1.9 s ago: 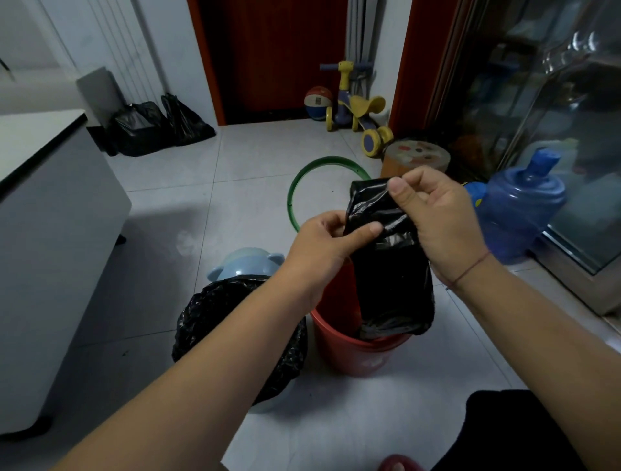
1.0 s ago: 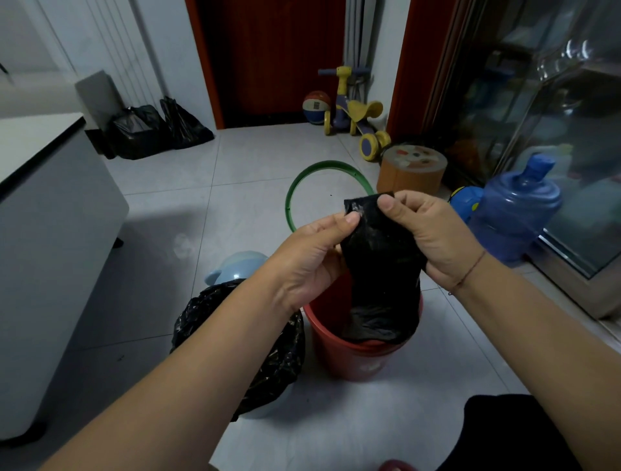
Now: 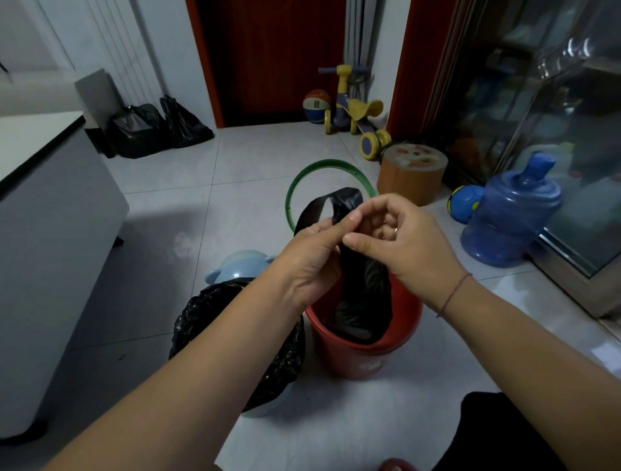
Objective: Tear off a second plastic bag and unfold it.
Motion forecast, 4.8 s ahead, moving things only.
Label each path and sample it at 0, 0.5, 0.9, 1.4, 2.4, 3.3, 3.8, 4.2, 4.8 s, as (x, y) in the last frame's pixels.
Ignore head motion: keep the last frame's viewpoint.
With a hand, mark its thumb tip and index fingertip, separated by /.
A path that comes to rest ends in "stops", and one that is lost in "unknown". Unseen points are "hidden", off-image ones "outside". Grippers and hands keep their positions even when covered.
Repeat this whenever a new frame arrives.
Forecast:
black plastic bag: (363, 272) (363, 272) (353, 235) (363, 243) (369, 275) (352, 279) (346, 247) (354, 249) (358, 279)
left hand: (362, 215)/(375, 218) (355, 214)/(375, 229) (311, 199)/(325, 202) (281, 199)/(288, 217) (376, 248)/(381, 258) (353, 214)/(367, 238) (333, 219)/(341, 225) (340, 221)/(344, 212) (330, 207)/(359, 240)
right hand: (341, 239)/(353, 217) (361, 223)/(354, 228) (397, 197)/(376, 200) (423, 194)/(407, 190) (390, 190)/(401, 195) (356, 238)/(352, 234) (405, 202)/(383, 205) (377, 203)/(365, 199) (359, 224)/(337, 244)

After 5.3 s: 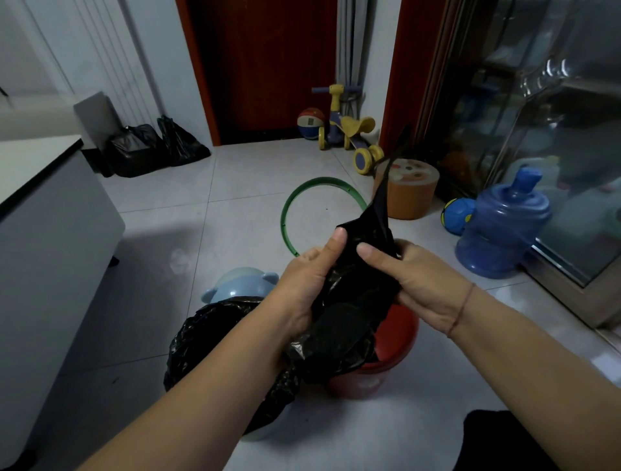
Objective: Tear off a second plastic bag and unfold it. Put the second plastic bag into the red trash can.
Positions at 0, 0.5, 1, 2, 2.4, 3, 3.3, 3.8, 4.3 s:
black plastic bag: (351, 296) (354, 262) (336, 235) (383, 259) (352, 256) (349, 242) (366, 266) (371, 289) (358, 287)
left hand: (347, 233)/(357, 250) (281, 216)/(301, 232) (236, 199)/(273, 203) (326, 254)/(339, 265) (267, 227)/(295, 233) (226, 208)/(266, 231) (325, 294)/(320, 280) (358, 279)/(343, 284) (334, 283)/(324, 278)
right hand: (358, 240)/(346, 243) (400, 222)/(383, 234) (446, 189)/(420, 198) (437, 209)/(425, 194) (420, 250)/(402, 253) (461, 219)/(443, 203) (413, 241)/(398, 230) (383, 270)/(371, 278) (376, 269)/(374, 266)

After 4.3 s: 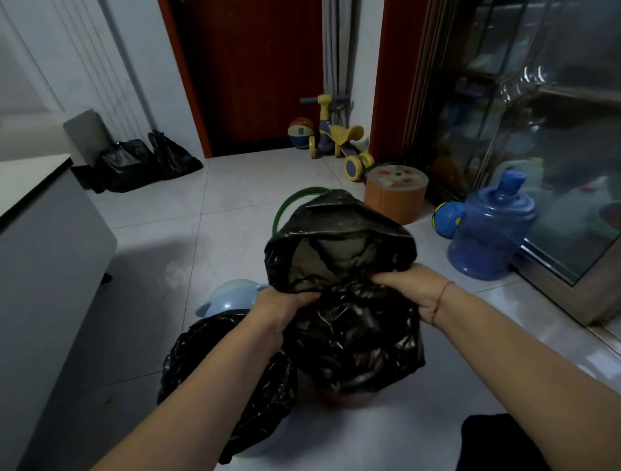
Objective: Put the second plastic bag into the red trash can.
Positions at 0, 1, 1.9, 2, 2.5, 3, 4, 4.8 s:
black plastic bag: (347, 296) (367, 321) (364, 325) (360, 322) (354, 321) (346, 313) (355, 318) (363, 323)
left hand: (323, 294)/(314, 289) (346, 343)/(328, 285) (316, 287)/(319, 300) (313, 293)/(301, 286) (294, 304)/(316, 284) (319, 287)/(317, 270) (299, 279)/(299, 292) (310, 317)/(293, 319)
right hand: (364, 278)/(363, 275) (387, 312)/(385, 252) (397, 294)/(398, 280) (395, 301)/(395, 275) (390, 285)/(381, 287) (370, 284)/(371, 269) (401, 269)/(378, 289) (419, 290)/(397, 299)

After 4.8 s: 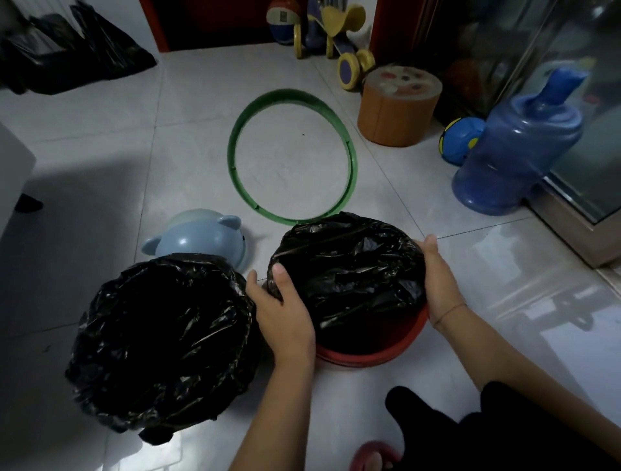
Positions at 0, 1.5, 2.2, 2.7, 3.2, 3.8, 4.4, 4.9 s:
black plastic bag: (349, 274) (351, 272) (352, 273) (350, 274) (349, 277) (348, 276) (340, 285) (339, 291)
left hand: (277, 266)/(255, 266) (332, 315)/(331, 326) (348, 338)/(350, 331) (359, 350)/(348, 349) (347, 331)/(350, 330) (292, 343)/(296, 358) (289, 236)/(328, 262) (299, 227)/(330, 255)
right hand: (430, 230)/(396, 240) (419, 297)/(404, 303) (394, 315)/(409, 315) (395, 321)/(399, 332) (400, 317)/(390, 318) (454, 311)/(444, 327) (346, 222)/(329, 256) (326, 242)/(326, 268)

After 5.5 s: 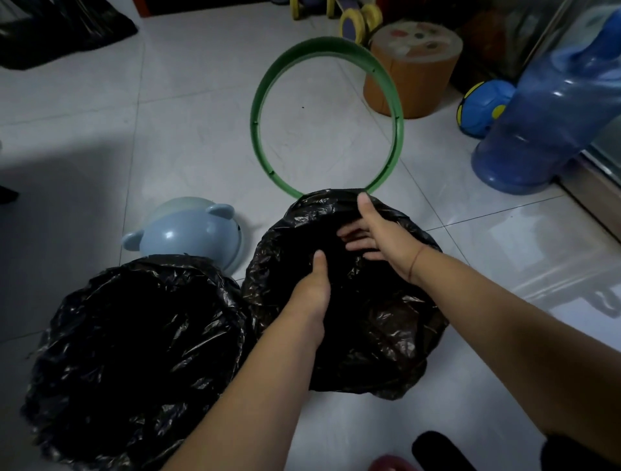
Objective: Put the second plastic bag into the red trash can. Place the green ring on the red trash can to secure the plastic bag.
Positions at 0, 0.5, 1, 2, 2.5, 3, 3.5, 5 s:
green plastic ring: (327, 120) (327, 120) (327, 120) (327, 120) (327, 120) (327, 120) (327, 120) (353, 288)
left hand: (320, 246)/(345, 278) (329, 228)/(337, 252) (320, 260)/(343, 277) (378, 305)/(355, 296) (385, 300)/(368, 303) (326, 261)/(313, 258) (257, 100)/(275, 142) (282, 248)/(262, 229)
right hand: (359, 193)/(333, 233) (339, 240)/(335, 286) (318, 247)/(319, 290) (305, 274)/(314, 283) (310, 247)/(310, 265) (330, 268)/(330, 273) (469, 91)/(437, 122) (436, 231)/(412, 226)

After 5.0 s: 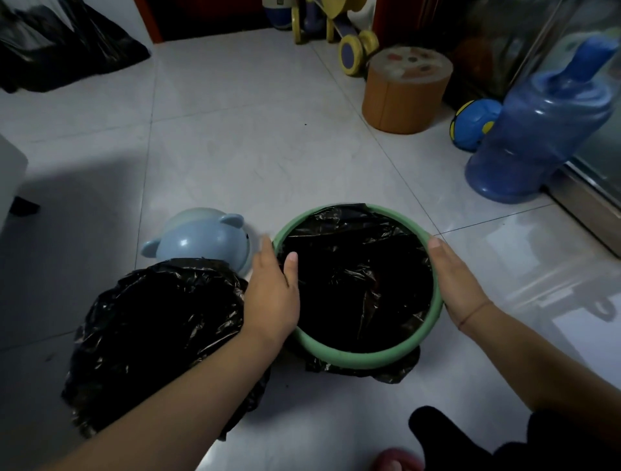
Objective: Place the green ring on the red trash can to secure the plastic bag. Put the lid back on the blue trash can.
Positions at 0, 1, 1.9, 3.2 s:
green plastic ring: (356, 286) (371, 276) stops
blue domed lid with ears: hidden (195, 242) (81, 189) (154, 352)
left hand: (293, 251)/(273, 234) (149, 252)/(145, 246) outside (30, 359)/(24, 366)
right hand: (430, 235)/(409, 231) (227, 225)/(227, 210) (169, 122)/(171, 113) (225, 290)/(232, 286)

